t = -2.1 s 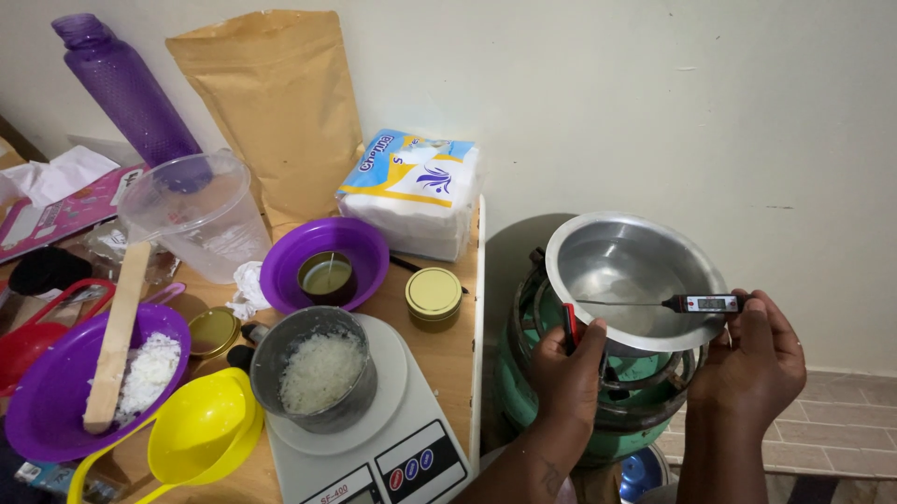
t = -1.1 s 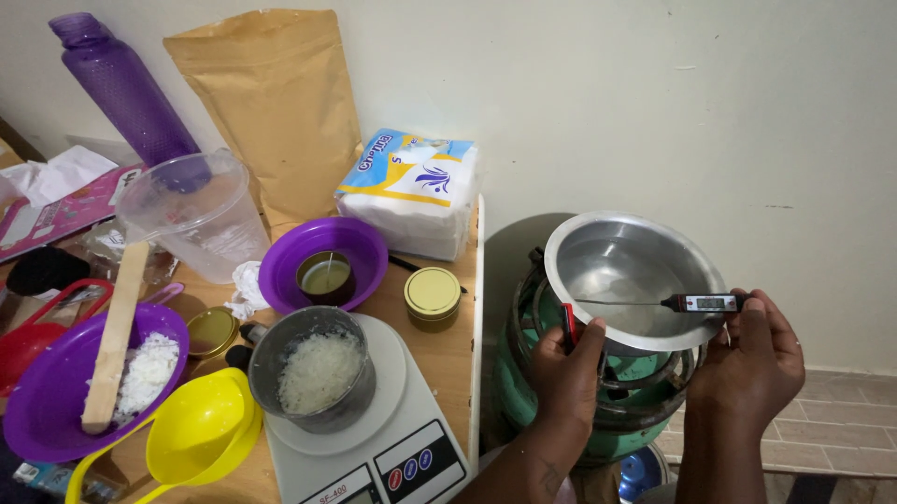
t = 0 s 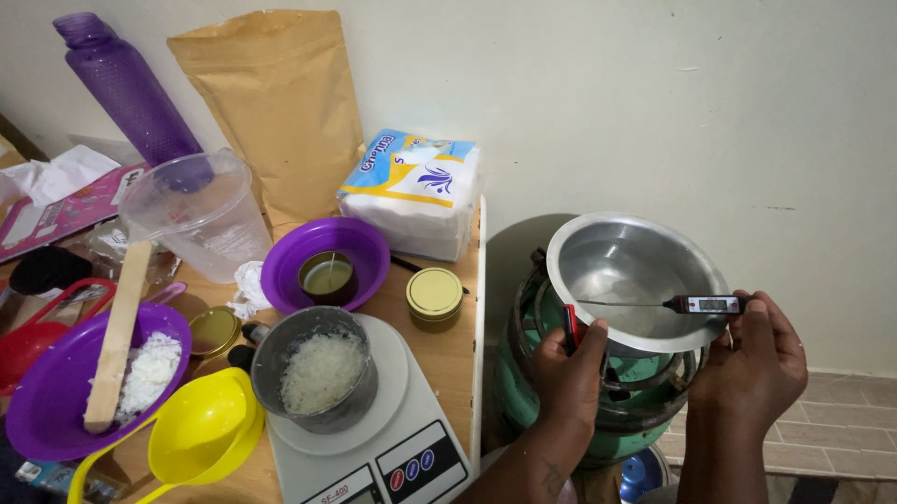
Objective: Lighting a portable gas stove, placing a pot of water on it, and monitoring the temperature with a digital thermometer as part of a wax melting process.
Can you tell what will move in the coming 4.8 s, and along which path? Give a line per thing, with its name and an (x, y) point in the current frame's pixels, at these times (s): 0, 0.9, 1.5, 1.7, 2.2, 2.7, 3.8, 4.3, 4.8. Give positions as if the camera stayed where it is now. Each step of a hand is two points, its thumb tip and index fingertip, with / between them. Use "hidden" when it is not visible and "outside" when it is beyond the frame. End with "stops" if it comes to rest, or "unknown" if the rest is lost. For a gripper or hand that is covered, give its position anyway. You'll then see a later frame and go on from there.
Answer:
digital probe thermometer: (702, 305) (701, 303) (725, 302) (742, 295) (746, 303) (708, 300) (703, 296) (694, 306) (695, 300)
right hand: (752, 306)/(754, 299) (753, 306)/(755, 296) (781, 314)/(796, 307) (794, 315)/(808, 303) (805, 323)/(804, 305) (766, 307)/(759, 285) (745, 300)/(769, 288) (727, 298)/(746, 286) (722, 297)/(745, 287)

